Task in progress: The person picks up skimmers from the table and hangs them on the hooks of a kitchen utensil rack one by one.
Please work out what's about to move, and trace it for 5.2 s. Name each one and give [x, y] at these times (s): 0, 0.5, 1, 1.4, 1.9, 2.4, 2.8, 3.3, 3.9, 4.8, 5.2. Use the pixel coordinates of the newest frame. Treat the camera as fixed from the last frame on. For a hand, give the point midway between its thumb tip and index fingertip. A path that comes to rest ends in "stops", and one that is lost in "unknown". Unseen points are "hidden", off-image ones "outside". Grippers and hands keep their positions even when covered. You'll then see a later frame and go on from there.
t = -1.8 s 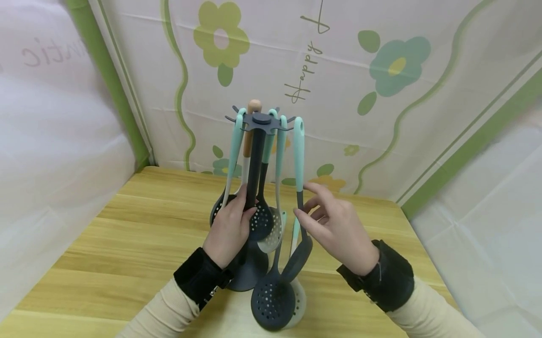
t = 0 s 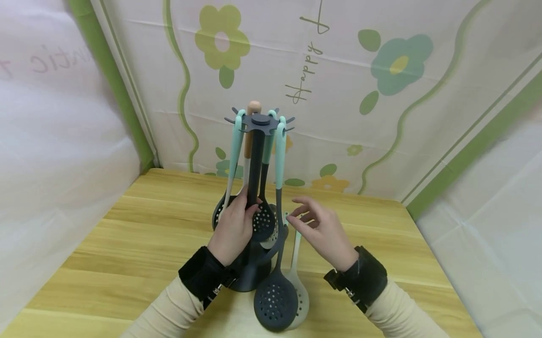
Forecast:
white skimmer with mint handle: [296, 253] [296, 253] [296, 253] [294, 251] [293, 250] [294, 250] [295, 251] [295, 250] [296, 251] [302, 249] [309, 245]
right hand: [289, 211] [298, 222] [299, 232] [297, 241] [295, 248] [293, 254] [292, 255] [292, 254] [294, 255] [300, 251] [309, 243]

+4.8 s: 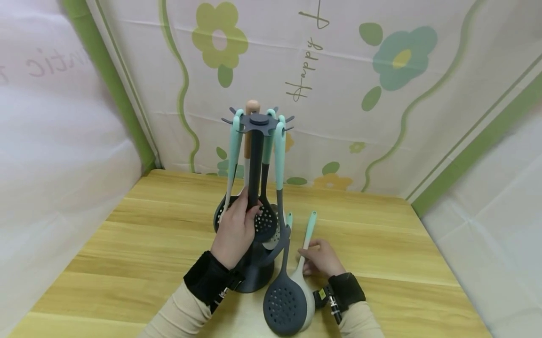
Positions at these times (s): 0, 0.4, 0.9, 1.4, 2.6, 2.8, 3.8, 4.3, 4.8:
white skimmer with mint handle: [304, 252] [312, 248] [317, 245] [322, 242] [333, 228] [334, 226] [331, 220] [327, 216] [325, 214]
right hand: [303, 251] [311, 243] [316, 241] [323, 235] [332, 223] [334, 221] [331, 217] [327, 213] [323, 212]

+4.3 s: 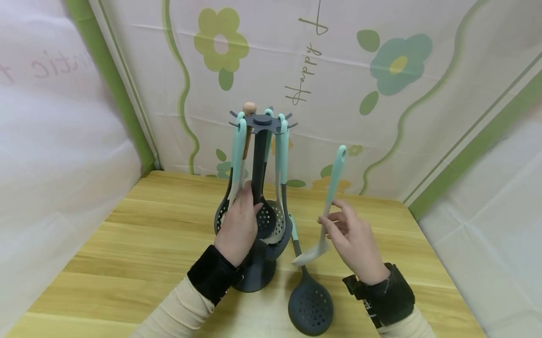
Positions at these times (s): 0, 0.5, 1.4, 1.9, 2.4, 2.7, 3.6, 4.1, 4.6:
white skimmer with mint handle: [325, 216] [323, 214] [311, 209] [306, 204] [304, 201] [304, 202] [296, 203] [289, 203] [285, 203]
right hand: [325, 213] [322, 212] [311, 209] [305, 203] [302, 200] [302, 200] [294, 204] [286, 206] [284, 214]

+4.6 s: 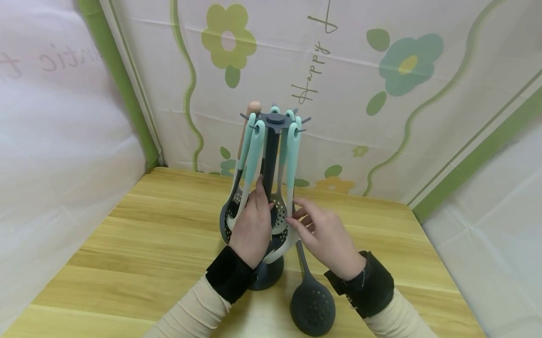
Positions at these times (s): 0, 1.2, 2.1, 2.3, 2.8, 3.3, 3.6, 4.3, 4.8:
dark gray skimmer with mint handle: [304, 265] [304, 265] [304, 265] [304, 265] [303, 263] [303, 262] [303, 262] [304, 261] [308, 253]
right hand: [288, 213] [300, 229] [305, 244] [306, 247] [308, 255] [305, 260] [304, 263] [305, 270] [307, 259]

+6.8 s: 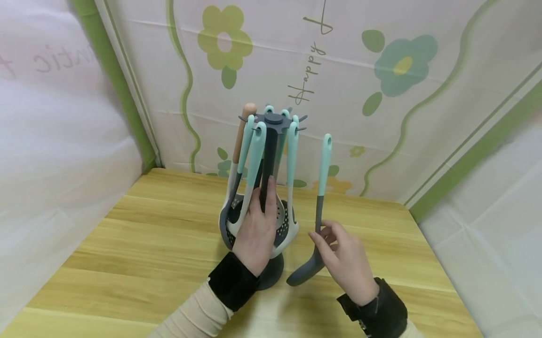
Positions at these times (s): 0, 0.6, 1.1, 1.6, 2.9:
dark gray skimmer with mint handle: [318, 223] [316, 221] [311, 220] [307, 221] hidden
right hand: [314, 232] [310, 231] [306, 233] [302, 233] unknown

